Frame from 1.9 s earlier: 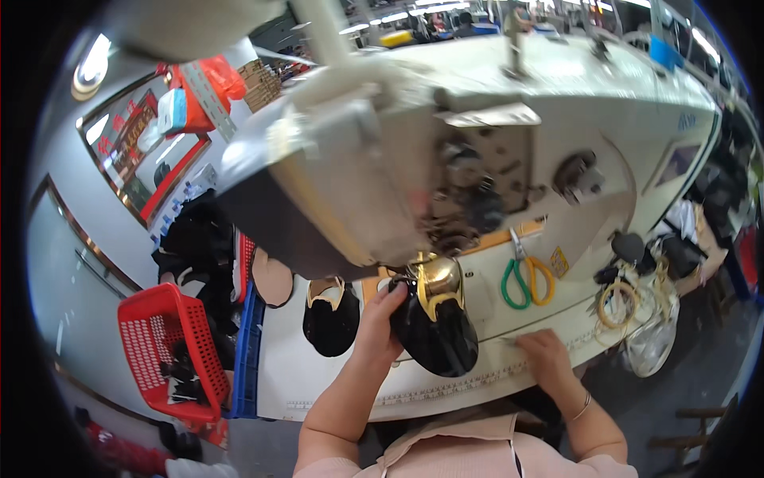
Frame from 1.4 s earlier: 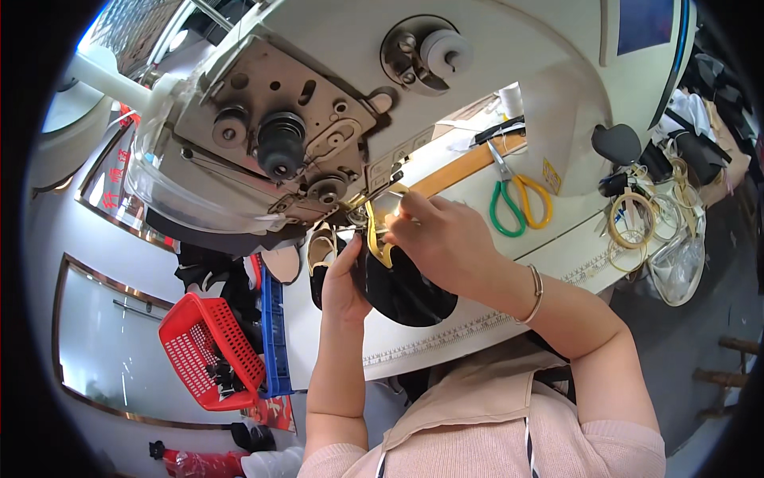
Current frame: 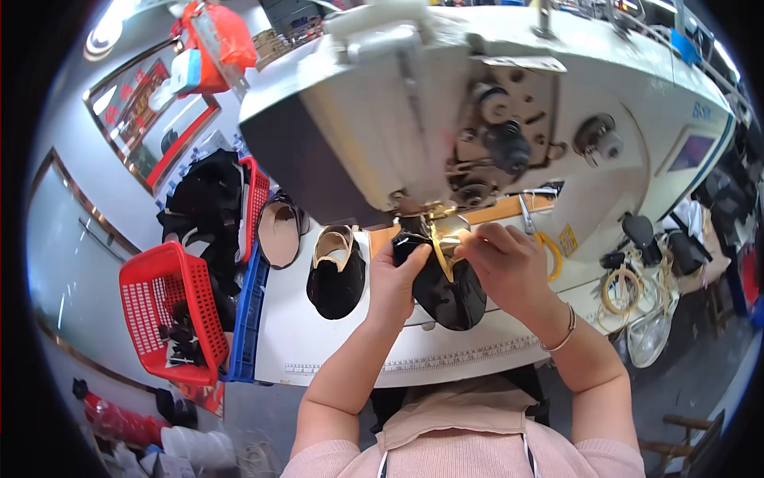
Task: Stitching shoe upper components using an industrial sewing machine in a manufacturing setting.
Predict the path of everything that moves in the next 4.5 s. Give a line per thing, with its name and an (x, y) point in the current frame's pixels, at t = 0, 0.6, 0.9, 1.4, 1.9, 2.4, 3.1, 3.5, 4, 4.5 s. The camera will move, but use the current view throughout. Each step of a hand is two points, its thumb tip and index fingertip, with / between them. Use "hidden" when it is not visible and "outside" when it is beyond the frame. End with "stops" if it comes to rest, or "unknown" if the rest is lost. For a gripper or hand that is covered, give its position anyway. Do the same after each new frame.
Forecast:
glossy black shoe upper with tan trim: (442, 283) (442, 281) (443, 274) (450, 286) (454, 285) (457, 283) (453, 275) stops
small metal thread snips: (460, 239) (455, 241) (500, 231) (491, 261) (500, 257) (503, 256) (503, 238) (500, 233) (495, 233) (493, 233)
left hand: (423, 247)/(419, 238) (429, 244)/(423, 238) (442, 276)/(432, 263) (438, 288)/(441, 274) (437, 287)/(443, 278) (438, 287)/(443, 274) (426, 258)/(431, 248) (426, 250)/(426, 241) (429, 253)/(423, 241) (431, 250)/(425, 235)
right hand: (468, 258)/(473, 253) (465, 253)/(470, 237) (467, 246)/(495, 210) (474, 273)/(475, 262) (482, 268)/(481, 258) (481, 268)/(482, 257) (475, 249)/(481, 233) (472, 241)/(480, 228) stops

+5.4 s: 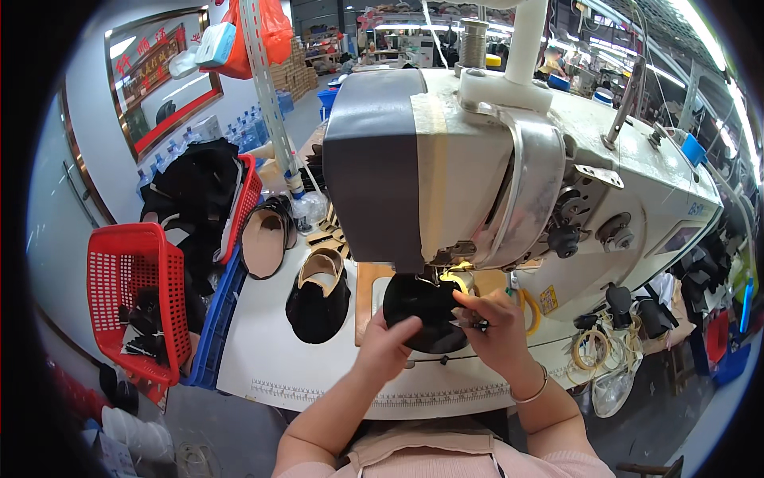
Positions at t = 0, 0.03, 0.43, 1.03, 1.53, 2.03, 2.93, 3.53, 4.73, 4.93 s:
small metal thread snips: (473, 321) (472, 323) (469, 313) (453, 323) (459, 332) (465, 328) (469, 305) (466, 302) (499, 311) (484, 345)
left hand: (411, 312)/(414, 286) (415, 317)/(413, 292) (402, 306)/(402, 283) (405, 291)/(391, 255) (426, 314)/(434, 295) (416, 305)/(431, 293) (419, 299)/(427, 290) (420, 298)/(426, 290) (394, 304)/(391, 276) (398, 305)/(394, 277)
right hand: (468, 319)/(457, 295) (468, 321)/(457, 295) (483, 303)/(459, 283) (469, 310)/(456, 285) (476, 319)/(459, 293) (479, 319)/(461, 295) (485, 301)/(464, 285) (481, 295)/(460, 277) (488, 304)/(494, 286) (474, 322)/(479, 308)

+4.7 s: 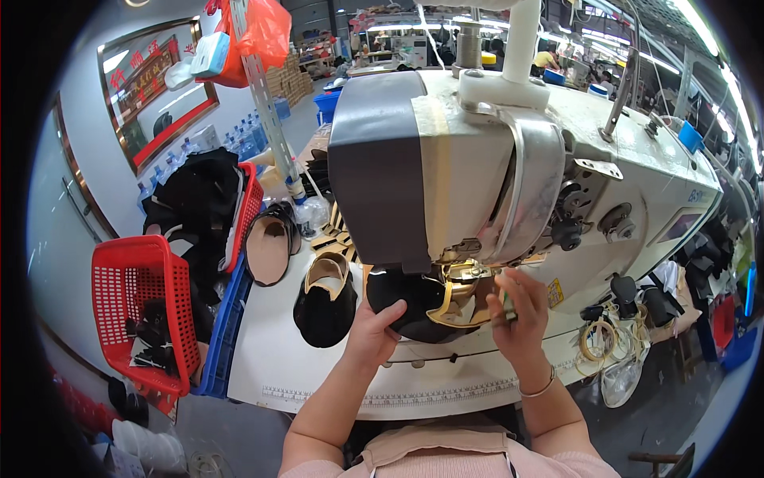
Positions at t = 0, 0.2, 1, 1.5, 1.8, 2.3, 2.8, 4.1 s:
small metal thread snips: (506, 306) (493, 340) (505, 315) (517, 280) (516, 278) (483, 327) (509, 306) (463, 322)
left hand: (403, 303)/(398, 276) (407, 304)/(402, 277) (411, 296)/(398, 271) (416, 302)/(403, 282) (405, 298)/(406, 279) (421, 321)/(408, 293) (424, 317)/(415, 294) (410, 292)/(414, 275)
right hand: (495, 299)/(500, 282) (482, 318)/(487, 303) (485, 303)/(494, 299) (496, 282)/(505, 271) (496, 281)/(502, 267) (488, 305)/(474, 293) (489, 295)/(487, 282) (477, 302)/(464, 279)

